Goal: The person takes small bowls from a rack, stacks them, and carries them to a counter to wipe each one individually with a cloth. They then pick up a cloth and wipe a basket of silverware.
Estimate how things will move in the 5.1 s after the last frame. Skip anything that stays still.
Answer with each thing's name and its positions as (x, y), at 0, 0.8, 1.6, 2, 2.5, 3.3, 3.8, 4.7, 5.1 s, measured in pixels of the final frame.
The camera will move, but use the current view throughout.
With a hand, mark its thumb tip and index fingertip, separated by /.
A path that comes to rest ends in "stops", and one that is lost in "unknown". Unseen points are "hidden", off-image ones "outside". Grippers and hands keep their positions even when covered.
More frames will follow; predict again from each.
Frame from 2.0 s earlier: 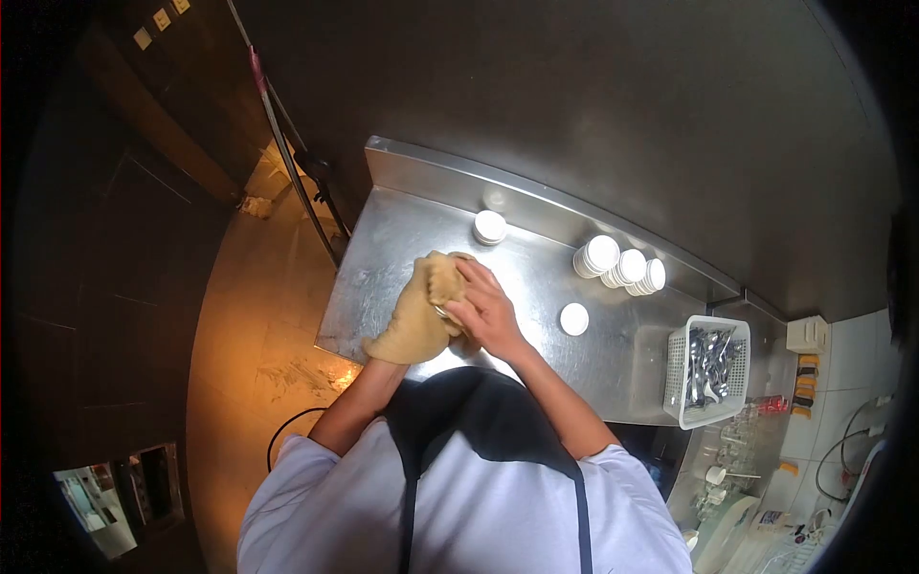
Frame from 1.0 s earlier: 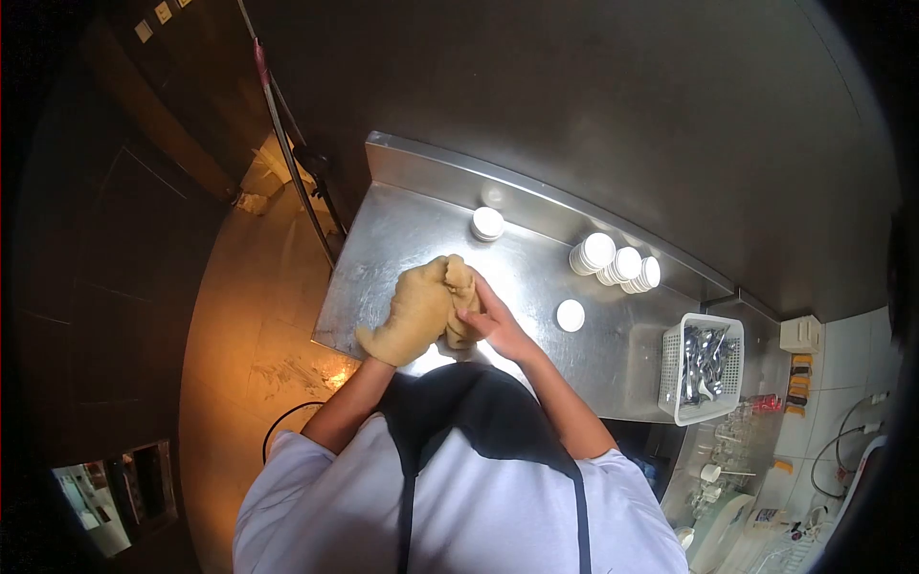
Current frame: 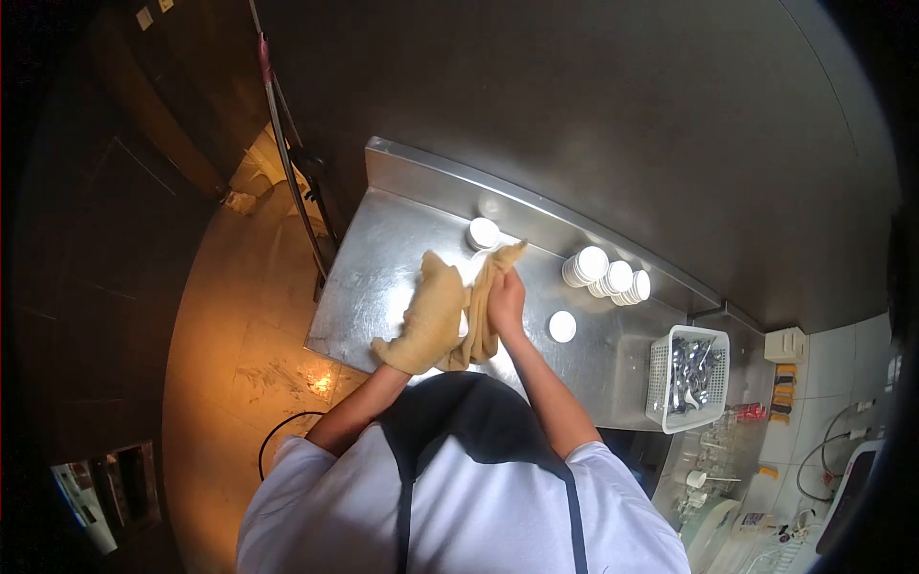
tan cloth: (445, 316) (465, 298) (443, 332) (437, 317) (443, 330) (438, 317) (435, 307) (456, 305) (436, 297)
small white bowl: (478, 264) (490, 232) (490, 232) (490, 232) (490, 232) (490, 232) hidden hidden hidden
small white bowl: hidden (449, 294) (453, 289) (455, 287) hidden hidden (487, 229) (499, 230) hidden
small white bowl: hidden hidden hidden hidden hidden hidden (434, 286) (474, 246) (487, 233)
left hand: (467, 306)/(454, 293) (457, 266)/(465, 260) (488, 304)/(486, 292) (453, 308)/(449, 276) (475, 317)/(475, 280) (471, 309)/(465, 290) (447, 307)/(441, 276) (472, 305)/(464, 283) (424, 295)/(410, 276)
right hand: (496, 271)/(495, 266) (540, 307)/(523, 282) (487, 302)/(488, 277) (502, 282)/(504, 265) (483, 297)/(484, 278) (479, 294)/(477, 293) (503, 238)/(500, 247) (480, 303)/(482, 301) (504, 250)/(503, 248)

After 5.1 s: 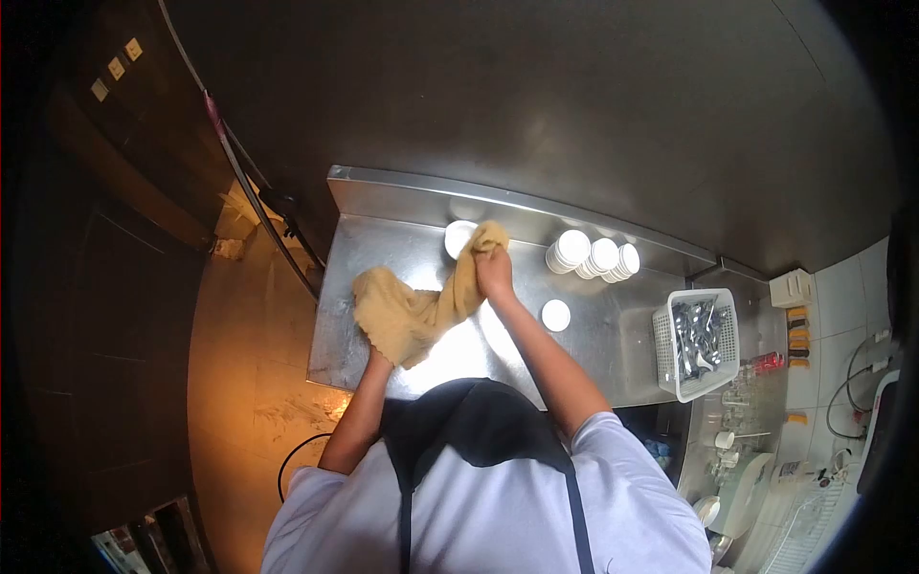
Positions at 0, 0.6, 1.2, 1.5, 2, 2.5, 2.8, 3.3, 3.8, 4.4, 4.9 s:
tan cloth: (422, 310) (443, 341) (489, 330) (464, 327) (431, 323) (436, 294) (449, 277) (452, 276) (437, 307) (441, 324) (450, 335)
small white bowl: (556, 316) (556, 316) hidden hidden hidden (461, 232) stops
stack of small white bowls: (570, 250) (570, 250) (570, 250) (570, 250) (570, 250) (570, 250) (570, 250) (570, 250) (570, 250) (570, 247) (461, 298)
left hand: (411, 310)/(393, 295) (442, 315)/(427, 283) (499, 319)/(499, 301) (484, 309)/(474, 291) (441, 315)/(433, 298) (441, 307)/(423, 298) (447, 259)/(442, 245) (446, 259)/(445, 248) (457, 297)/(452, 270) (466, 330)/(464, 298) (443, 281)/(470, 278)
right hand: (480, 251)/(480, 250) (604, 337)/(598, 331) (505, 309)/(507, 299) (482, 301)/(479, 284) (452, 301)/(455, 294) (485, 228)/(494, 227) (482, 227)/(486, 236) (476, 232)/(485, 239) (547, 292)/(565, 286) (562, 254)/(584, 227) (462, 319)/(469, 274)

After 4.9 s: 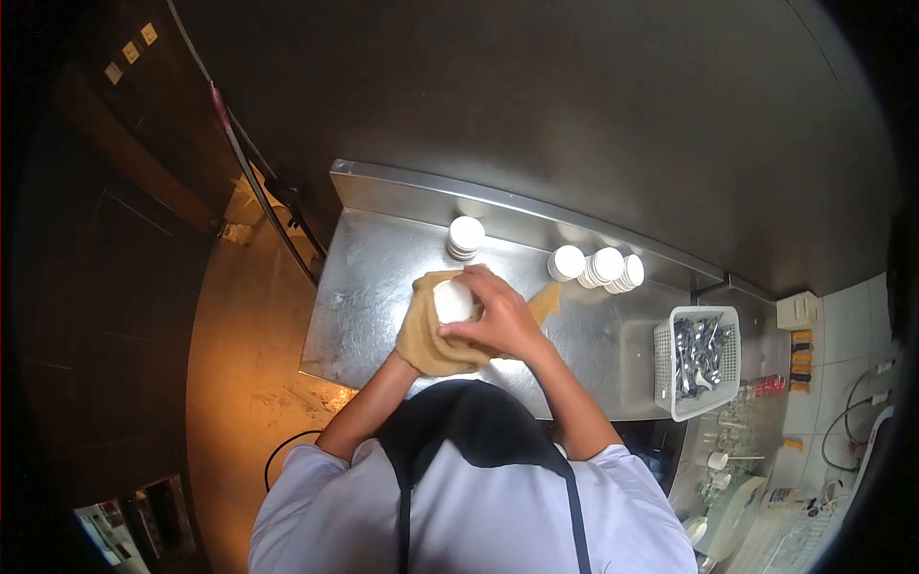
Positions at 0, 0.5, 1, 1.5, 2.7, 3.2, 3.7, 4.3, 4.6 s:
tan cloth: (438, 339) (399, 327) (384, 331) (437, 330) (413, 340) (417, 343) (429, 340) (428, 340) (429, 347)
stack of small white bowls: (454, 301) (350, 298) (313, 287) (341, 295) (430, 316) hidden hidden hidden hidden
left hand: (434, 283)/(463, 282) (328, 288)/(348, 274) (295, 279)/(317, 253) (335, 299)/(337, 276) (441, 338)/(429, 312) (447, 349)/(436, 327) (444, 352)/(429, 332) (443, 340)/(443, 329) (442, 338)/(441, 329)
right hand: (451, 324)/(462, 278) (528, 340)/(536, 340) (514, 390)/(526, 365) (539, 334)/(530, 321) (453, 325)/(450, 307) (449, 325)/(442, 308) (446, 329)/(443, 307) (445, 324)/(445, 309) (454, 324)/(451, 312)

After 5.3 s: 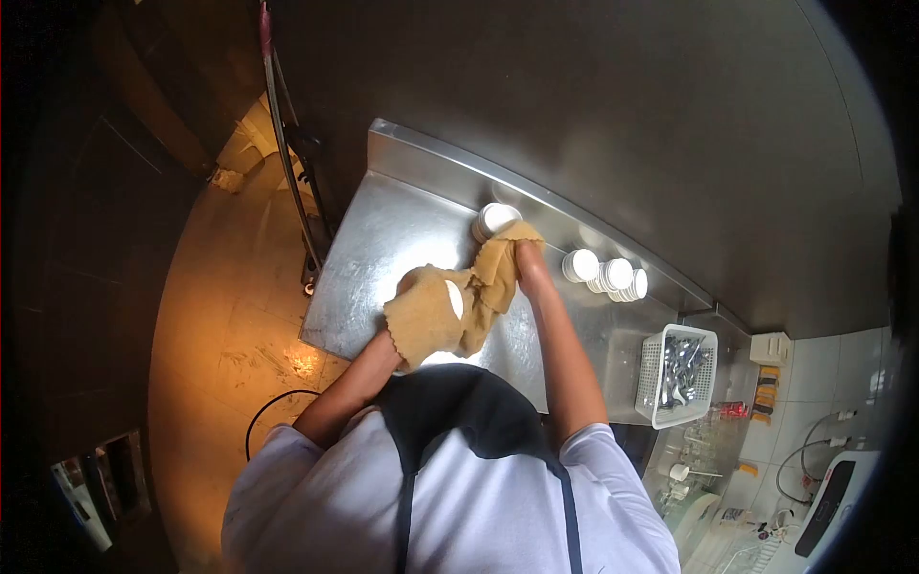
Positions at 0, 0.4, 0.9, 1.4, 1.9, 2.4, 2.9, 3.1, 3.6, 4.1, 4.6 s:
small white bowl: hidden hidden hidden hidden hidden (501, 252) (503, 219) stops
left hand: (468, 302)/(463, 288) (465, 305)/(453, 276) (486, 323)/(476, 289) (470, 287)/(483, 299) (464, 288)/(475, 290) (470, 289)/(461, 276) (475, 298)/(466, 282) (490, 308)/(477, 284) (503, 322)/(487, 298) (478, 313)/(469, 299) (485, 303)/(467, 292)
right hand: (515, 232)/(504, 230) (531, 280)/(522, 280) (488, 298)/(498, 276) (476, 307)/(482, 282) (480, 300)/(481, 280) (516, 264)/(505, 268) (488, 288)/(487, 273) (474, 306)/(480, 274) (508, 302)/(508, 277) (494, 299)/(495, 274) (498, 316)/(502, 296)

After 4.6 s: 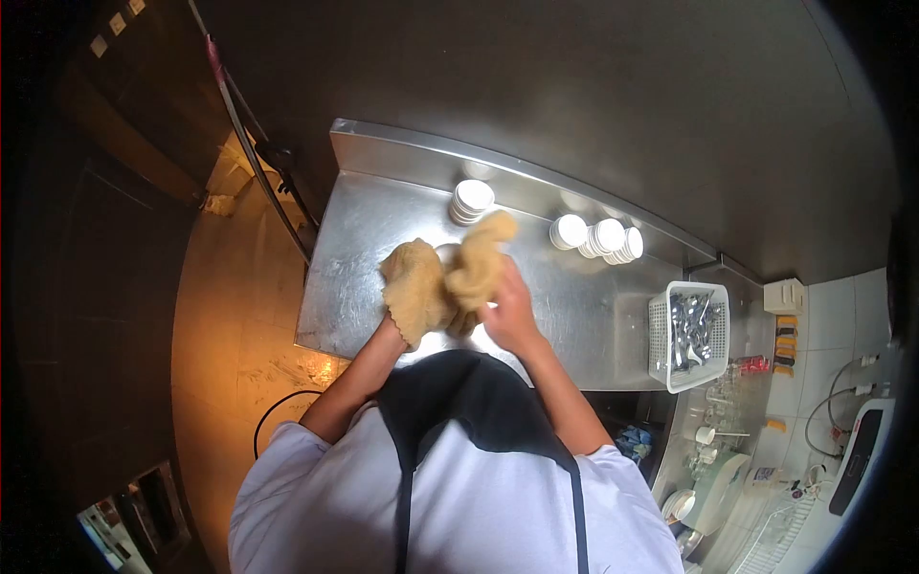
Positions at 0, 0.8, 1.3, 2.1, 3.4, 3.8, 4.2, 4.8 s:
tan cloth: (439, 284) (441, 287) (443, 289) (443, 281) (409, 310) (421, 294) (409, 293) (393, 283)
stack of small white bowls: hidden hidden hidden hidden (381, 287) (393, 279) (387, 260) hidden
small white bowl: hidden hidden hidden (463, 218) (424, 242) (478, 184) (475, 193) (475, 193)
left hand: (461, 281)/(441, 272) (461, 296)/(451, 280) (467, 306)/(460, 270) (447, 288)/(441, 275) (378, 286)/(380, 287) (394, 275)/(393, 272) (402, 273)/(392, 263) (420, 278)/(414, 261)
right hand: (472, 293)/(473, 271) (464, 281)/(467, 258) (478, 272)/(474, 260) (486, 227)/(479, 228) (437, 239)/(447, 243) (483, 205)/(481, 217) (459, 289)/(462, 269) (426, 272)/(429, 251)

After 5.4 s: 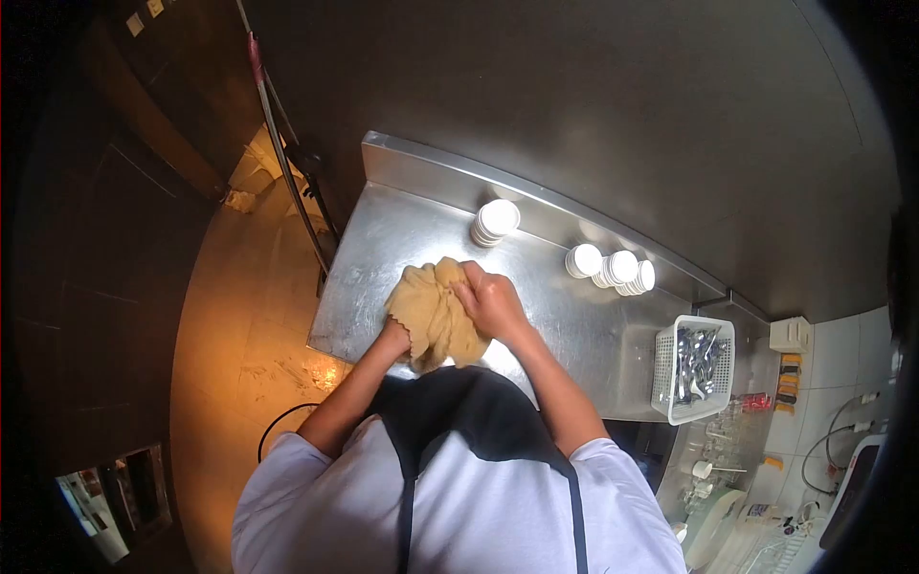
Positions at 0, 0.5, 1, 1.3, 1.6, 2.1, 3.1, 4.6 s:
tan cloth: (435, 311) (451, 278) (463, 293) (451, 284) (456, 312) (447, 316) (445, 313) (456, 334)
stack of small white bowls: hidden (431, 280) (436, 273) (441, 276) (448, 280) (460, 288) hidden hidden
left hand: (451, 309)/(445, 287) (421, 260)/(435, 266) (422, 275)/(424, 269) (458, 281)/(456, 265) (468, 304)/(462, 286) (450, 298)/(447, 273) (365, 279)/(390, 275) (435, 298)/(459, 288)
right hand: (454, 287)/(460, 274) (514, 241)/(502, 243) (542, 274)/(531, 266) (505, 300)/(497, 277) (483, 291)/(482, 270) (489, 288)/(483, 276) (562, 315)/(564, 285) (533, 281)/(546, 260)

